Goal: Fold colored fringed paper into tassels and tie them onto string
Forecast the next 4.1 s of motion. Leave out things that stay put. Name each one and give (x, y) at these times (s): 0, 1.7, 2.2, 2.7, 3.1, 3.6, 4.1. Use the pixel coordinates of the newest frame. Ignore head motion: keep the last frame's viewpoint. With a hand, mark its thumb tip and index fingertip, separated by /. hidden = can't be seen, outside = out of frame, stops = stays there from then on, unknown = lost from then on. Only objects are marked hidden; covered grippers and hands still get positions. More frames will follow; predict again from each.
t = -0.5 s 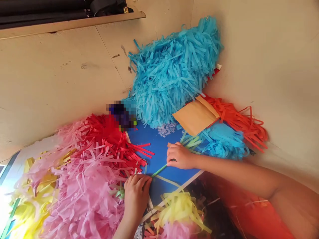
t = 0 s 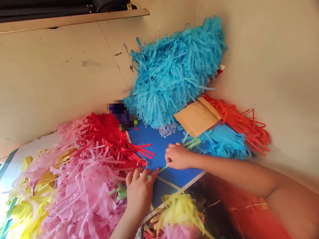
green paper tassel: (142, 181) outside outside outside outside outside outside
left hand: (148, 176)/(155, 171) outside unknown
right hand: (167, 163)/(170, 164) outside (149, 173)/(147, 173) (164, 140)/(162, 142) (159, 220)/(159, 213) (180, 236)/(178, 237) outside

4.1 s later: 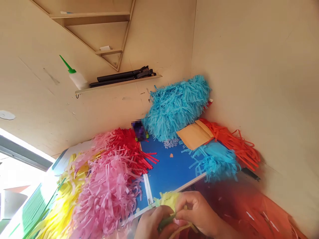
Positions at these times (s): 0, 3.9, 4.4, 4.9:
white string: hidden hidden (215, 196) (211, 208)

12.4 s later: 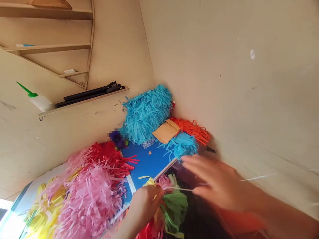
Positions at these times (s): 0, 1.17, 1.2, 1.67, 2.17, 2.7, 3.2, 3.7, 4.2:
green paper tassel: (175, 207) (178, 215) (178, 213) (173, 205) (167, 195) (177, 190) hidden hidden hidden
bunch of multicolored paper tassels: (156, 216) (155, 214) (154, 212) (150, 206) (150, 190) (166, 185) (179, 171) (202, 153) (168, 211)
white string: (184, 190) (160, 205) (160, 204) (154, 189) (153, 175) (166, 169) (171, 186) (172, 194) (194, 187)
left hand: (161, 190)/(161, 201) (131, 198)/(146, 199) (126, 197)/(143, 194) (136, 198)/(136, 205) (140, 174)/(136, 184) (161, 165)/(163, 169) (146, 210)/(147, 195) outside (176, 186)/(173, 160)
right hand: (189, 190)/(178, 168) (172, 195)/(175, 197) (172, 194)/(175, 197) (168, 182)/(164, 179) (171, 171)/(169, 172) (167, 162)/(170, 171) (192, 146)/(196, 152) (195, 148)/(196, 156) (174, 180)/(182, 190)

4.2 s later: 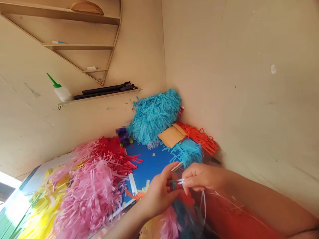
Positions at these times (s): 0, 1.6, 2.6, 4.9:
bunch of multicolored paper tassels: (172, 216) (174, 199) (171, 199) (157, 197)
white string: (202, 196) (188, 189) (192, 191) hidden
left hand: (182, 191)/(180, 164) (168, 173)/(165, 175) (129, 205)/(126, 205) (163, 169)/(148, 152)
right hand: (182, 184)/(189, 197) (171, 169)/(173, 178) (168, 180)/(171, 188) (149, 179)/(149, 181)

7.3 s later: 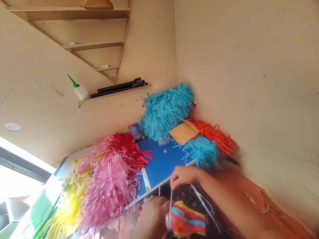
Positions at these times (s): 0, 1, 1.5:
bunch of multicolored paper tassels: (177, 220) (169, 207) (166, 203)
white string: (171, 201) (163, 193) (156, 202)
left hand: (167, 215)/(170, 213) (161, 204)/(165, 202) (165, 202)/(167, 198)
right hand: (171, 194)/(172, 195) (167, 186)/(168, 187) (163, 182)/(165, 184)

